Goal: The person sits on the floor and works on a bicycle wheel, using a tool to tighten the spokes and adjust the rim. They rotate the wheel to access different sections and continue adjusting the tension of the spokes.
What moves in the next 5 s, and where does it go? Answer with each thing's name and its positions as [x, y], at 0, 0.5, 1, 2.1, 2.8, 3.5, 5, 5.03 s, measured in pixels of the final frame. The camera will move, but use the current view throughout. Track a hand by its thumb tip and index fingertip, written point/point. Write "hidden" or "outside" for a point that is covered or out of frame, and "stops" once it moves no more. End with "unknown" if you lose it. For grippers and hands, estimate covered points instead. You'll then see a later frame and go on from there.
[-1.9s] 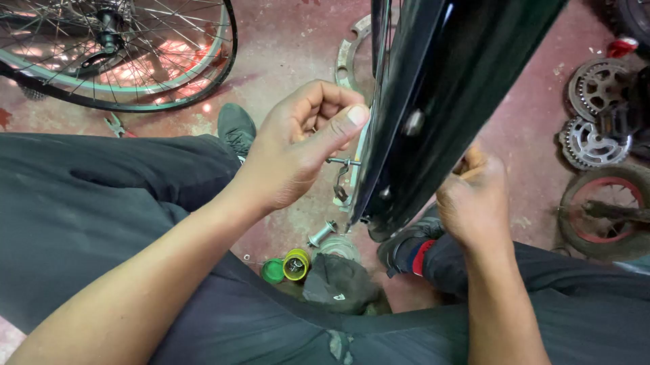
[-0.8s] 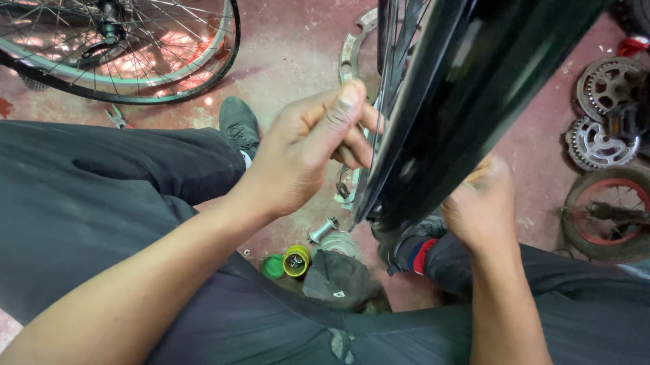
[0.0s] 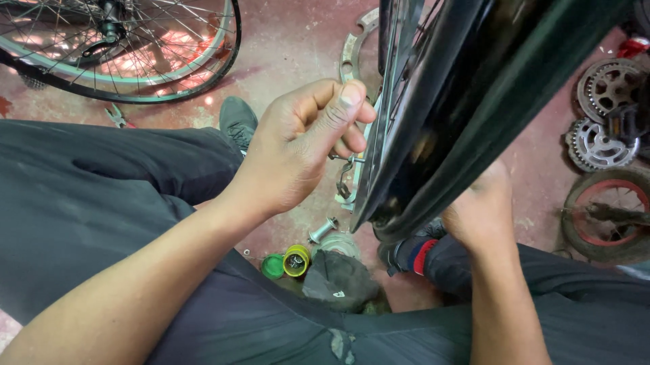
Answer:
left hand: [350, 98]/[370, 123] [371, 120]/[370, 125] [366, 116]/[368, 121] [383, 145]/[387, 147] [381, 139]/[383, 146] [379, 141]/[381, 147] [361, 108]/[371, 96] [363, 111]/[373, 101]
right hand: [433, 178]/[429, 180] [430, 180]/[426, 188] [433, 178]/[431, 193] [431, 163]/[434, 191] [444, 169]/[438, 189] [441, 160]/[434, 187] [451, 170]/[441, 184] [452, 168]/[441, 183]

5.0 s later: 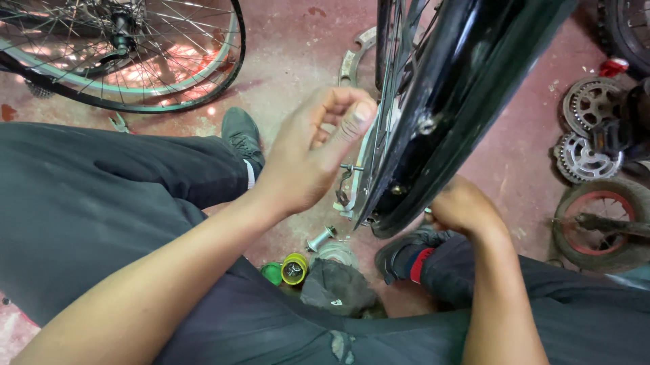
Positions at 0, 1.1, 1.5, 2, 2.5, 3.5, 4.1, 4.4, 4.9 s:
black-rimmed bicycle wheel with white reflector: [452, 93] [453, 100] [452, 100] [445, 101] [470, 90] [450, 94] [387, 107] [397, 101] [453, 91]
small round silver spoke wrench: hidden hidden hidden hidden [410, 161] [431, 152] [432, 161] [426, 161] [421, 165]
left hand: [364, 119]/[372, 111] [351, 106]/[367, 134] [365, 126]/[376, 143] [360, 120]/[378, 138] [366, 118]/[375, 108] [389, 131]/[381, 150] [364, 69]/[384, 100] [376, 94]/[375, 124] [381, 137]/[373, 144]
right hand: [445, 176]/[435, 190] [447, 160]/[442, 165] [442, 158]/[443, 173] [438, 159]/[440, 166] [411, 172]/[411, 146] [436, 149]/[433, 138] [436, 155]/[433, 145] [432, 153]/[430, 148] [428, 160]/[420, 149]

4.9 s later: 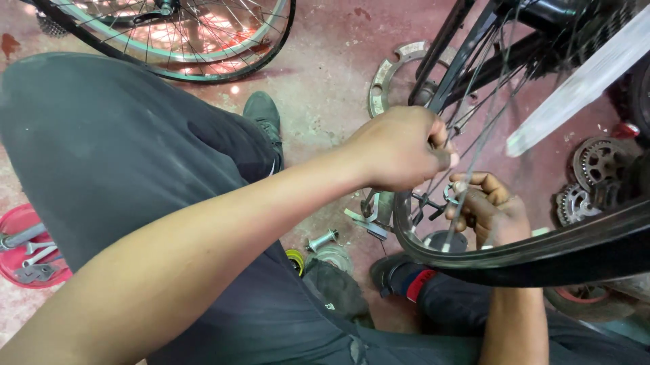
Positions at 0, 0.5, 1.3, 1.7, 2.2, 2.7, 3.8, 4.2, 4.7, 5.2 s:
black-rimmed bicycle wheel with white reflector: [533, 134] [535, 132] [533, 132] [514, 130] [508, 131] [510, 129] [502, 126] [504, 126] stops
small round silver spoke wrench: [454, 193] [445, 192] [421, 190] [423, 187] [417, 190] [416, 194] [466, 167] [466, 165] [461, 164] [455, 166]
left hand: [447, 158]/[432, 163] [420, 142]/[431, 145] [431, 148]/[431, 151] [430, 147]/[427, 152] [428, 148]/[424, 154] [427, 152]/[423, 157] [453, 115]/[421, 151] [452, 130]/[443, 134] [425, 132]/[430, 140] [417, 143]/[427, 137]
right hand: [463, 190]/[456, 178] [450, 188]/[450, 177] [423, 189]/[422, 175] [421, 190]/[421, 173] [417, 192]/[420, 179] [414, 189]/[423, 187] [469, 172]/[473, 162] [468, 169]/[473, 160] [465, 171]/[470, 162] [457, 173]/[461, 163]

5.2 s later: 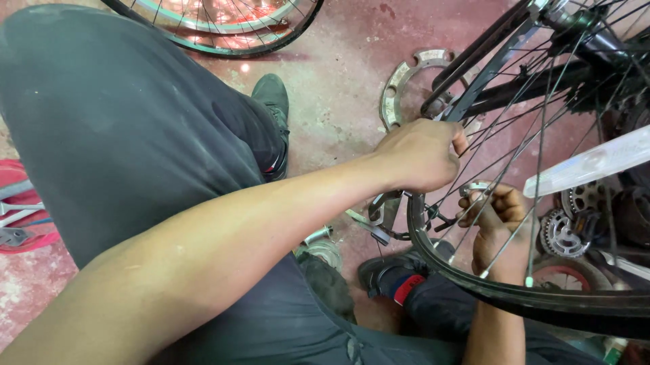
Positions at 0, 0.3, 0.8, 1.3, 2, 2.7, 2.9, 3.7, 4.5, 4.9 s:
small round silver spoke wrench: [473, 189] [462, 192] [439, 209] [433, 211] [432, 215] [459, 207] [456, 204] [437, 210] stops
left hand: [446, 161]/[456, 156] [454, 165]/[455, 168] [455, 191]/[462, 179] [465, 189]/[462, 179] [477, 192]/[465, 184] [470, 165]/[459, 165] [458, 169]/[451, 173] [465, 184]/[455, 191] stops
right hand: [475, 196]/[481, 186] [467, 194]/[474, 188] [440, 207]/[442, 209] [440, 211]/[435, 214] [435, 216]/[449, 196] [466, 204]/[482, 191] [458, 203]/[467, 191] [444, 211]/[454, 196] [429, 209]/[447, 196] [430, 214]/[448, 197]

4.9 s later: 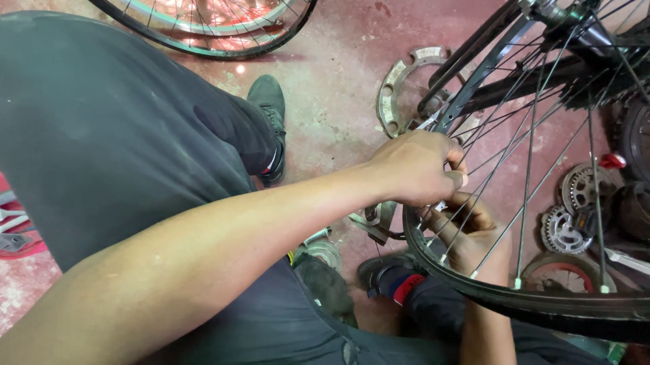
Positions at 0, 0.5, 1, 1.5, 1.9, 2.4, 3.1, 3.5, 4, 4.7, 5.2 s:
small round silver spoke wrench: [435, 208] [428, 216] [431, 214] [431, 212] [446, 206] [456, 203] [452, 204] [446, 205] stops
left hand: [456, 179]/[450, 188] [460, 182]/[449, 191] [461, 184]/[450, 194] [463, 184]/[452, 197] [463, 182]/[452, 191] [455, 157]/[456, 160] [509, 132]/[487, 162] [531, 139]/[493, 150] [503, 145]/[479, 153] [443, 161]/[446, 166] [438, 160]/[443, 168]
right hand: [425, 215]/[443, 197] [424, 224]/[437, 201] [428, 225]/[446, 196] [436, 216]/[457, 197] [451, 204]/[464, 193] [465, 205]/[469, 189] [461, 206]/[466, 196] [456, 205]/[459, 194] [455, 204]/[459, 194] stops

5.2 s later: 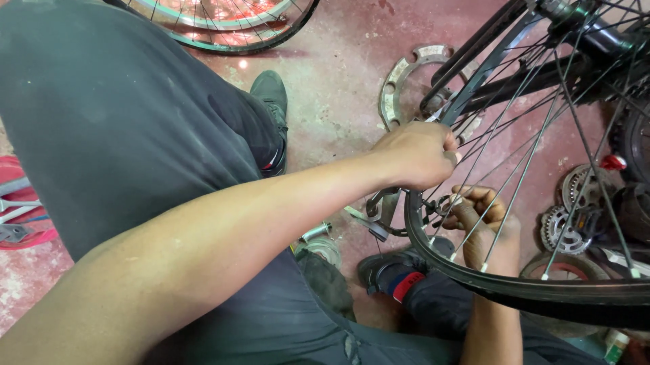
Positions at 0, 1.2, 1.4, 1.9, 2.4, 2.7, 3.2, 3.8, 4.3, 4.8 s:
black-rimmed bicycle wheel with white reflector: [543, 152] [544, 153] [546, 154] [546, 153] [546, 154] [544, 154] [542, 154] [541, 153] [537, 154] [525, 149]
left hand: [444, 158]/[448, 167] [437, 144]/[451, 152] [438, 144]/[452, 156] [449, 137]/[449, 145] [453, 141]/[447, 153] [465, 163]/[454, 149] [479, 171]/[461, 165] [454, 138]/[443, 155] [488, 171]/[464, 142] [448, 132]/[441, 135]

